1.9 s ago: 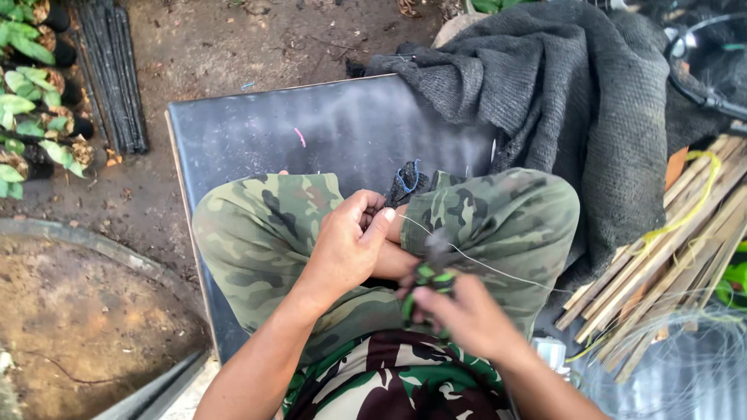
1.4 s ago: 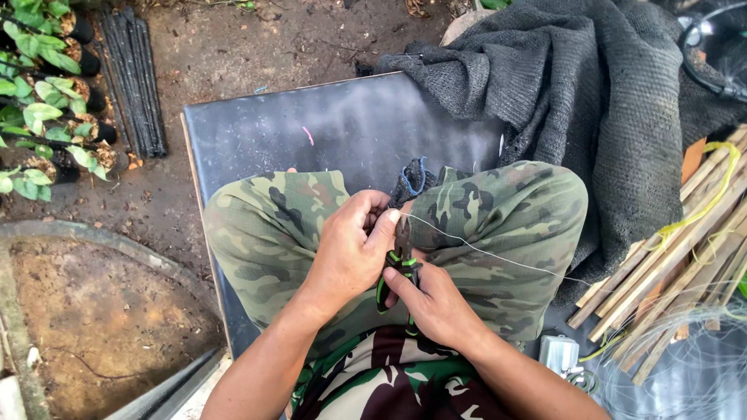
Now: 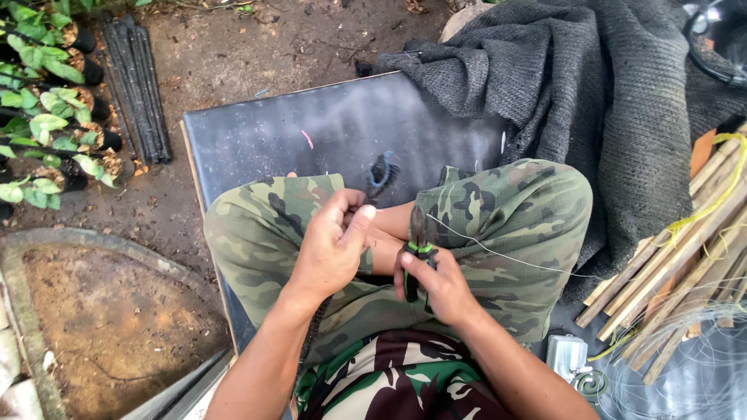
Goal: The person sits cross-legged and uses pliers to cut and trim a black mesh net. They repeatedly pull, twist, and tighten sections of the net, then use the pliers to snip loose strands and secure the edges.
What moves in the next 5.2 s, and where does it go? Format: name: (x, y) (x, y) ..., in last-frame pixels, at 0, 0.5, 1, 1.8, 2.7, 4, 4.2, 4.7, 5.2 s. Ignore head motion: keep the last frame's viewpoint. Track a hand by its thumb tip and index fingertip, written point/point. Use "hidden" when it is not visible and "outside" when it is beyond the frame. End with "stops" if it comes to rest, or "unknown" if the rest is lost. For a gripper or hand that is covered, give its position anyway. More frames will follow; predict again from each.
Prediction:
green and black pliers: (418, 251) (437, 255) (439, 242) (388, 279) (390, 292) (383, 287) (382, 285) (385, 283) (408, 290)
stick wrapped in black mesh net: (370, 198) (385, 224) (393, 227) (371, 221) (360, 239) (352, 241) (352, 240) (352, 237) (375, 260)
left hand: (374, 209)/(373, 208) (381, 240)/(384, 228) (390, 243)/(388, 236) (366, 236)/(361, 227) (355, 258)/(354, 247) (352, 257)/(340, 241) (351, 256)/(340, 240) (350, 257)/(351, 245) (363, 281)/(373, 271)
right hand: (402, 257)/(398, 274) (404, 262)/(396, 253) (401, 243)/(400, 245) (399, 311)/(371, 295) (408, 316)/(381, 312) (389, 304)/(381, 306) (388, 304)/(381, 309) (385, 312)/(388, 306) (408, 338)/(413, 293)

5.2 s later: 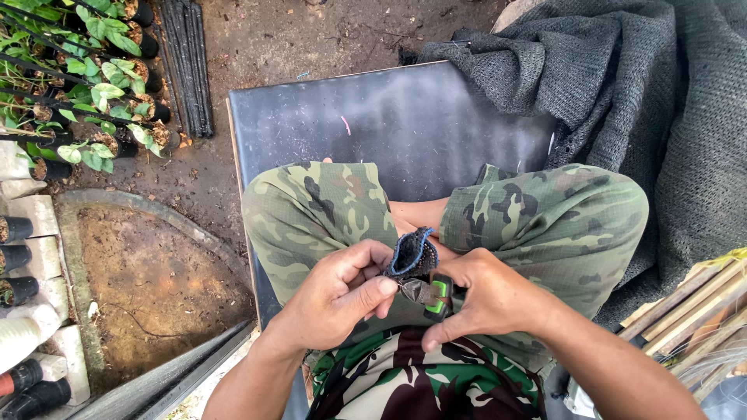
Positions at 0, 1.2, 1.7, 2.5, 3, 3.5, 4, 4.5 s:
green and black pliers: (434, 295) (418, 312) (410, 310) (439, 288) (445, 280) (435, 271) (437, 267) (441, 260)
stick wrapped in black mesh net: (404, 264) (394, 255) (394, 250) (403, 257) (400, 246) (401, 242) stops
left hand: (390, 284)/(400, 274) (384, 274)/(399, 265) (383, 271)/(399, 259) (391, 275)/(395, 266) (391, 262)/(391, 253) (390, 257)/(392, 247) stops
right hand: (430, 346)/(439, 299) (425, 354)/(398, 316) (414, 349)/(386, 313) (453, 317)/(410, 267) (450, 304)/(458, 270) (430, 292)/(448, 274) (437, 285)/(441, 252) (441, 273)/(463, 258)

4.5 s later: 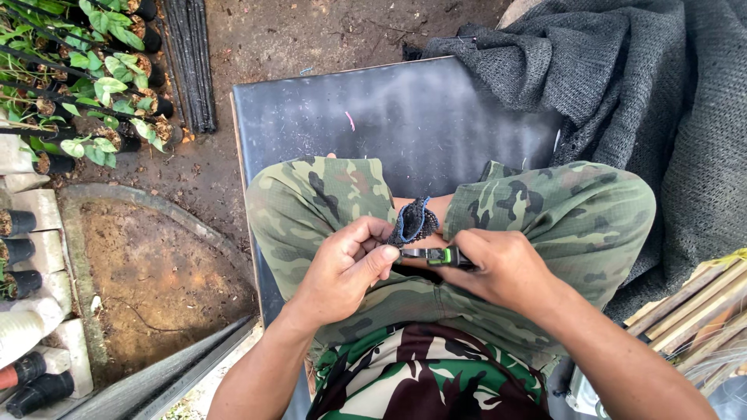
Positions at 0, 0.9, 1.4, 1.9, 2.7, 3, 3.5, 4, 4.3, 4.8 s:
stick wrapped in black mesh net: (404, 232) (403, 228) (405, 229) (404, 229) (412, 235) (417, 240) (411, 229) stops
right hand: (443, 270)/(466, 254) (445, 287)/(485, 266) (446, 267)/(459, 252) (438, 277)/(450, 248) (451, 271)/(476, 257) (472, 267)/(472, 246) (436, 281)/(449, 274) (443, 276)/(459, 263) (449, 280)/(463, 257) (452, 280)/(481, 262)

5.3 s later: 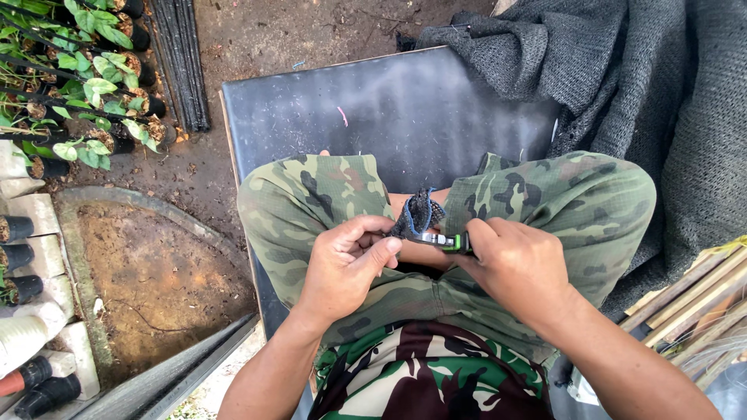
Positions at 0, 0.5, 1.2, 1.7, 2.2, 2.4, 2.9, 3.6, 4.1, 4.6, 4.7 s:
green and black pliers: (453, 243) (446, 237) (411, 300) (410, 307) (411, 309) (411, 308) (407, 304) (442, 273) (443, 271) (447, 253) (446, 248)
stick wrapped in black mesh net: (409, 224) (396, 214) (382, 222) (378, 230) (379, 233) (379, 234) (379, 239) (392, 239) (393, 236) (402, 235) (402, 233)
left hand: (396, 245)/(398, 232) (385, 235)/(389, 225) (373, 240)/(378, 228) (367, 247)/(374, 238) (366, 252)/(375, 243) (365, 251)/(375, 243) (368, 257)/(378, 243) (379, 258)/(380, 241) (381, 254)/(379, 237) (390, 252)/(387, 238) (390, 251)/(387, 237)
right hand: (458, 257)/(484, 248) (454, 251)/(464, 234) (413, 326)/(391, 313) (424, 338)/(388, 331) (426, 340)/(400, 330) (427, 340)/(398, 321) (405, 344)/(405, 335) (451, 297)/(443, 257) (447, 294)/(472, 266) (459, 268)/(476, 256) (461, 261)/(471, 247)

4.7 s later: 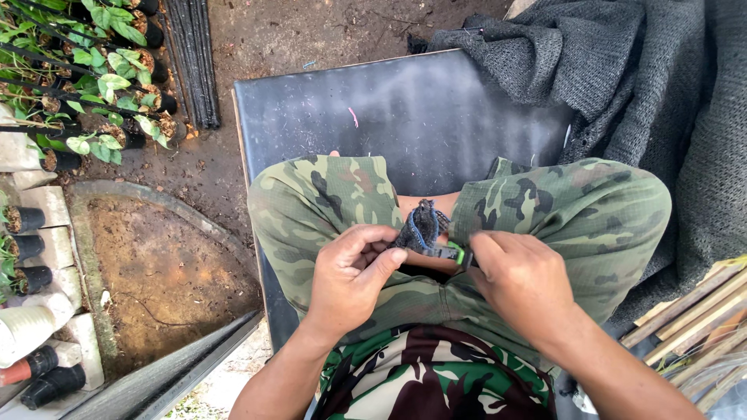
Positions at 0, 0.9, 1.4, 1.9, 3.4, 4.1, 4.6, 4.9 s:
green and black pliers: (455, 253) (429, 263) (429, 257) (428, 260) (414, 289) (433, 255) (427, 265) (431, 260)
stick wrapped in black mesh net: (412, 237) (392, 220) (394, 219) (396, 220) (393, 226) (375, 220) (379, 224) (385, 224)
left hand: (400, 255)/(397, 240) (383, 240)/(386, 222) (387, 240)/(386, 221) (389, 241)/(387, 220) (383, 242)/(383, 223) (369, 232)/(381, 219) (376, 235)/(388, 224) (379, 237)/(389, 219)
right hand: (471, 267)/(481, 253) (418, 276)/(425, 255) (420, 272)/(434, 261) (421, 273)/(433, 258) (405, 295)/(405, 307) (423, 271)/(414, 254) (416, 279)/(425, 265) (431, 274)/(438, 255)

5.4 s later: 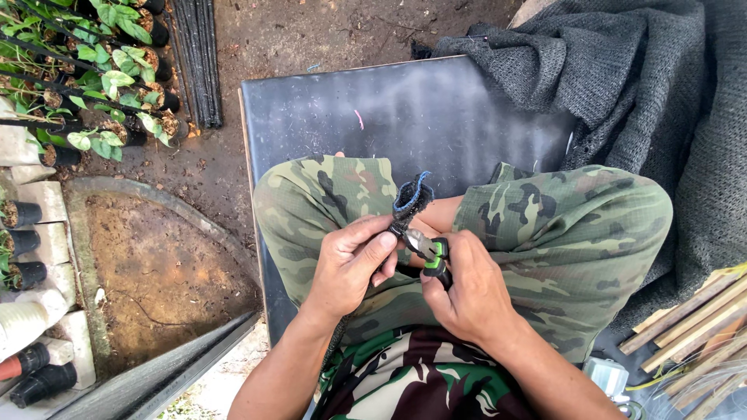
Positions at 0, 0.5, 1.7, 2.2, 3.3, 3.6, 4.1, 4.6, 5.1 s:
green and black pliers: (433, 255) (444, 251) (428, 257) (443, 251) (466, 264) (445, 244) (426, 235) (447, 172) (432, 178)
stick wrapped in black mesh net: (397, 222) (390, 232) (405, 229) (392, 242) (382, 236) (382, 238) (389, 235) (360, 251) (422, 243)
left hand: (387, 238)/(401, 221) (386, 232)/(401, 220) (394, 240)/(413, 228) (388, 230)/(406, 215) (383, 219)/(402, 207) (381, 219)/(397, 205) (385, 219)/(400, 202) (388, 168)/(402, 158) (394, 234)/(413, 254)
right hand: (430, 271)/(439, 244) (428, 266)/(440, 238) (420, 279)/(430, 257) (439, 273)/(445, 237) (431, 262)/(450, 225) (431, 256)/(448, 224) (424, 245)/(432, 215) (441, 178)/(446, 160) (477, 149)/(457, 197)

